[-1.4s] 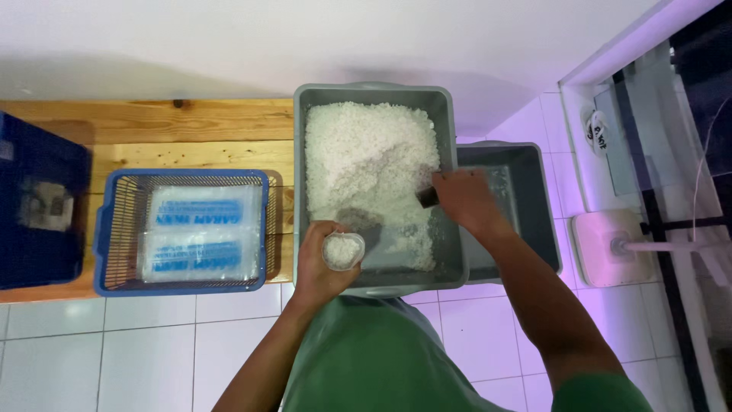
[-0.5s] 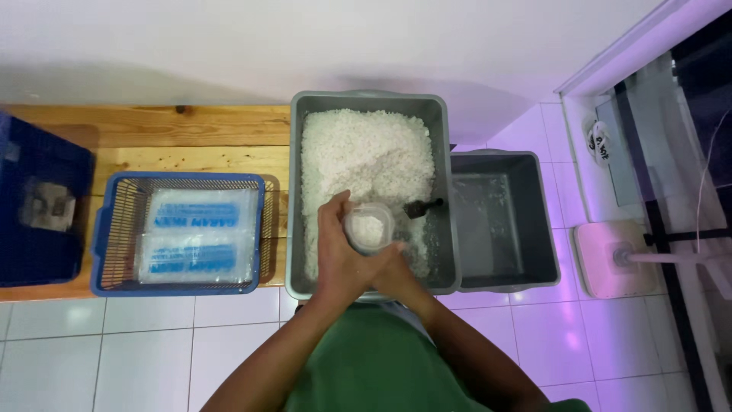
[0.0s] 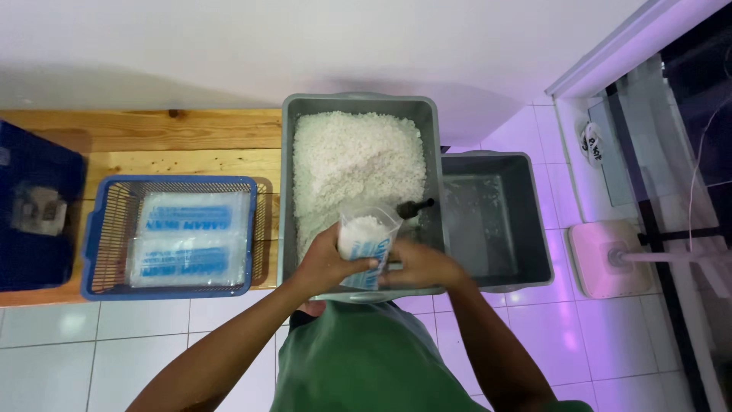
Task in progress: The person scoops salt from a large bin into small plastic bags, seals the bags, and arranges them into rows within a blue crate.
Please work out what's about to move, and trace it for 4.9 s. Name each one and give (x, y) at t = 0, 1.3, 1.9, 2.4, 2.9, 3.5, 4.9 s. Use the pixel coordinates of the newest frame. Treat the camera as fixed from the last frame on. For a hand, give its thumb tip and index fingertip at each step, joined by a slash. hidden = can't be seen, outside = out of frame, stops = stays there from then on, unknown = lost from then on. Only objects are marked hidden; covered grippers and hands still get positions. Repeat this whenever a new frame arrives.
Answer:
clear plastic bag with blue print: (366, 244) (351, 226) (350, 227) (355, 236) (359, 244) (327, 247) (270, 248)
left hand: (374, 262)/(366, 224) (365, 229)/(347, 211) (358, 220)/(349, 204) (366, 249)/(358, 219) (363, 254)/(362, 227) (309, 242)/(310, 240) (224, 255)/(237, 258)
right hand: (380, 284)/(365, 259) (351, 281)/(350, 246) (354, 285)/(353, 263) (357, 264)/(348, 251) (367, 247)/(371, 233) (342, 241)/(342, 233) (299, 239)/(295, 245)

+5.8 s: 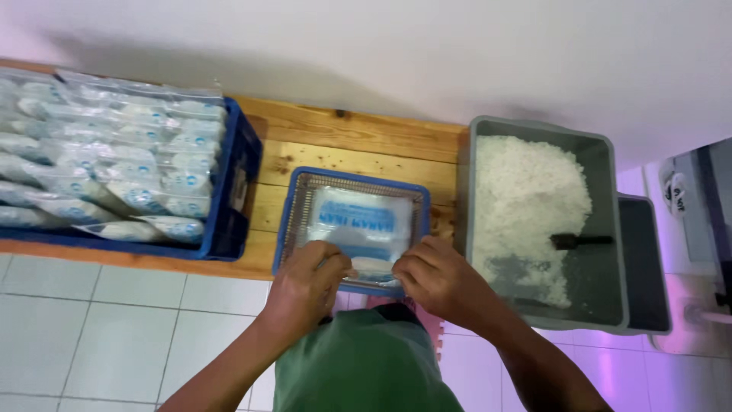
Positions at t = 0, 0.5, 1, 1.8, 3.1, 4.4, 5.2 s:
clear plastic bag with blue print: (371, 269) (329, 278) (281, 287) (89, 314) outside outside outside
left hand: (345, 263)/(346, 267) (294, 267)/(305, 277) (255, 283)/(263, 295) (41, 306)/(51, 326) outside outside outside
right hand: (394, 267)/(402, 272) (348, 282)/(353, 285) (288, 285)/(293, 290) (112, 321)/(107, 317) outside outside outside

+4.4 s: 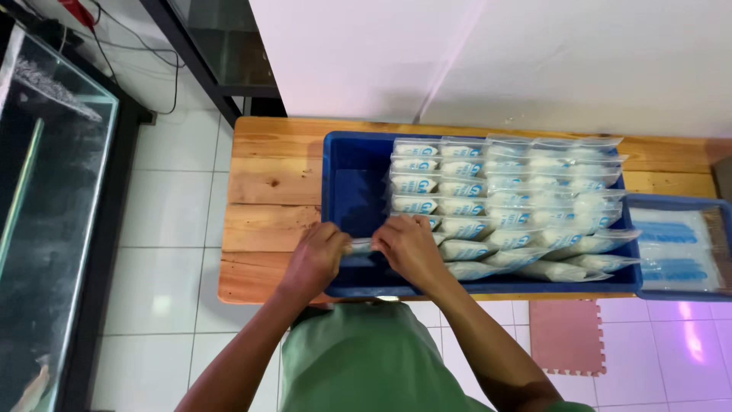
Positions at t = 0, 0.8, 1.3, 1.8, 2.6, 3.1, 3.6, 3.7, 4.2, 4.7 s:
clear plastic bag with blue print: (361, 248) (362, 252) (365, 250) (361, 249) (364, 163) (366, 162) stops
left hand: (349, 243)/(347, 245) (359, 241)/(349, 246) (364, 243)/(357, 243) (353, 234)/(350, 239) (349, 147)/(349, 146) (360, 146)/(354, 141) (379, 200)/(374, 183) (388, 233)/(383, 217) (452, 267)/(445, 251) (494, 288)/(502, 280)
right hand: (373, 247)/(379, 245) (370, 247)/(377, 244) (364, 247)/(376, 244) (372, 242)/(381, 238) (379, 147)/(388, 144) (383, 147)/(388, 145) (426, 195)/(434, 194) (448, 210)/(445, 202) (468, 238)/(469, 239) (509, 259)/(510, 257)

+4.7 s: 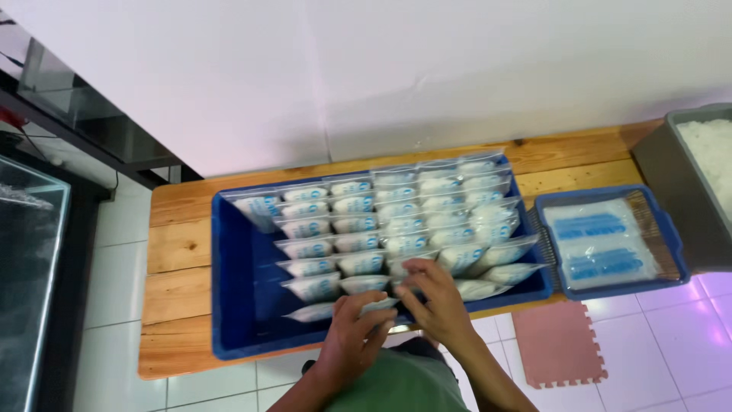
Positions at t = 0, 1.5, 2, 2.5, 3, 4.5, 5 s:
small black scoop: hidden outside outside outside outside outside (727, 225)
clear plastic bag with blue print: (605, 262) (605, 262) (591, 268) (590, 267) (639, 261) outside outside
left hand: (388, 322)/(394, 313) (600, 298)/(596, 285) (581, 288)/(560, 268) (577, 290)/(556, 273) (664, 294)/(644, 242) outside outside
right hand: (398, 289)/(403, 286) (595, 266)/(592, 268) (610, 271)/(619, 256) (626, 263)/(627, 252) (665, 257)/(667, 241) outside (724, 239)/outside

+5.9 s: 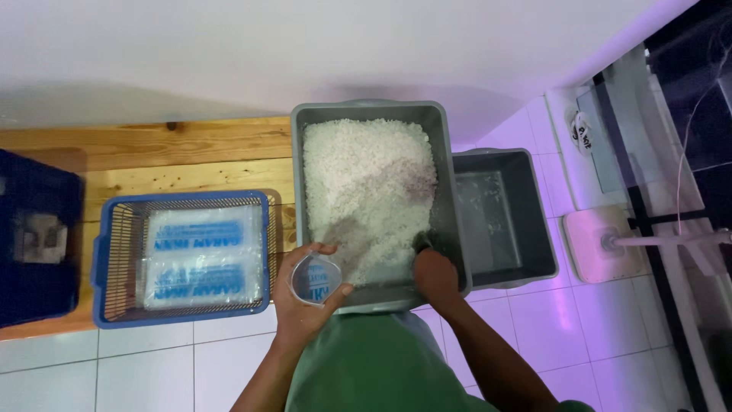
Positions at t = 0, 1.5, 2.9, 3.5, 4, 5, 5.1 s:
small black scoop: (423, 243) (416, 255) (379, 249) (422, 222) (374, 264) (395, 237) (377, 245)
clear plastic bag with blue print: (316, 279) (312, 286) (377, 252) (342, 259) (335, 272) (358, 254) (356, 256)
left hand: (349, 286)/(316, 246) (354, 293)/(320, 252) (401, 266)/(384, 225) (372, 286)/(337, 226) (372, 279)/(341, 253) (380, 264)/(358, 229) (380, 265)/(355, 230)
right hand: (425, 265)/(425, 278) (430, 258)/(436, 267) (403, 262)/(410, 250) (450, 231)/(451, 221) (391, 272)/(392, 268) (423, 238)/(430, 232) (410, 251)/(411, 243)

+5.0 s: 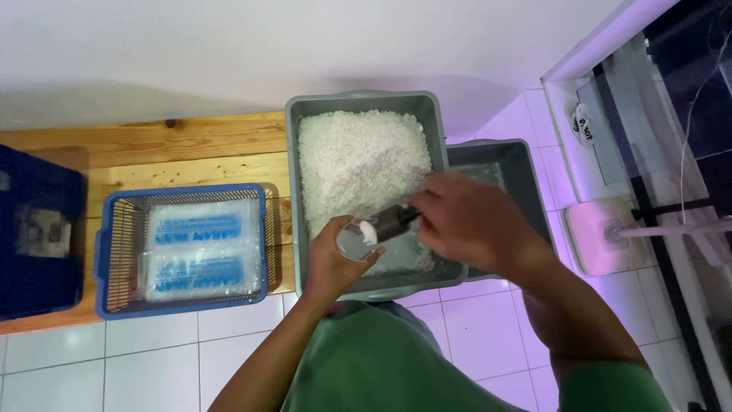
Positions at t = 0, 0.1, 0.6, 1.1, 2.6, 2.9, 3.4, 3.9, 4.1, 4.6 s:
small black scoop: (391, 222) (374, 230) (405, 205) (368, 231) (403, 221) (367, 244) (401, 228) (367, 239) (372, 237) (396, 256)
clear plastic bag with blue print: (356, 240) (354, 242) (341, 245) (336, 248) (338, 252) (338, 255) (343, 255) (349, 250) (346, 250) (333, 253)
left hand: (377, 250)/(355, 216) (377, 251)/(353, 217) (366, 251)/(338, 221) (362, 257)/(336, 228) (366, 262)/(337, 230) (364, 263)/(339, 234) (367, 265)/(342, 235) (375, 260)/(350, 229) (371, 259)/(345, 229) (361, 261)/(332, 234)
right hand: (418, 220)/(424, 214) (406, 234)/(406, 226) (426, 214)/(433, 200) (378, 234)/(381, 224) (417, 225)/(426, 221) (376, 245)/(380, 239) (424, 227)/(424, 212) (391, 242)/(401, 237) (401, 244)/(410, 235) (408, 253)/(414, 254)

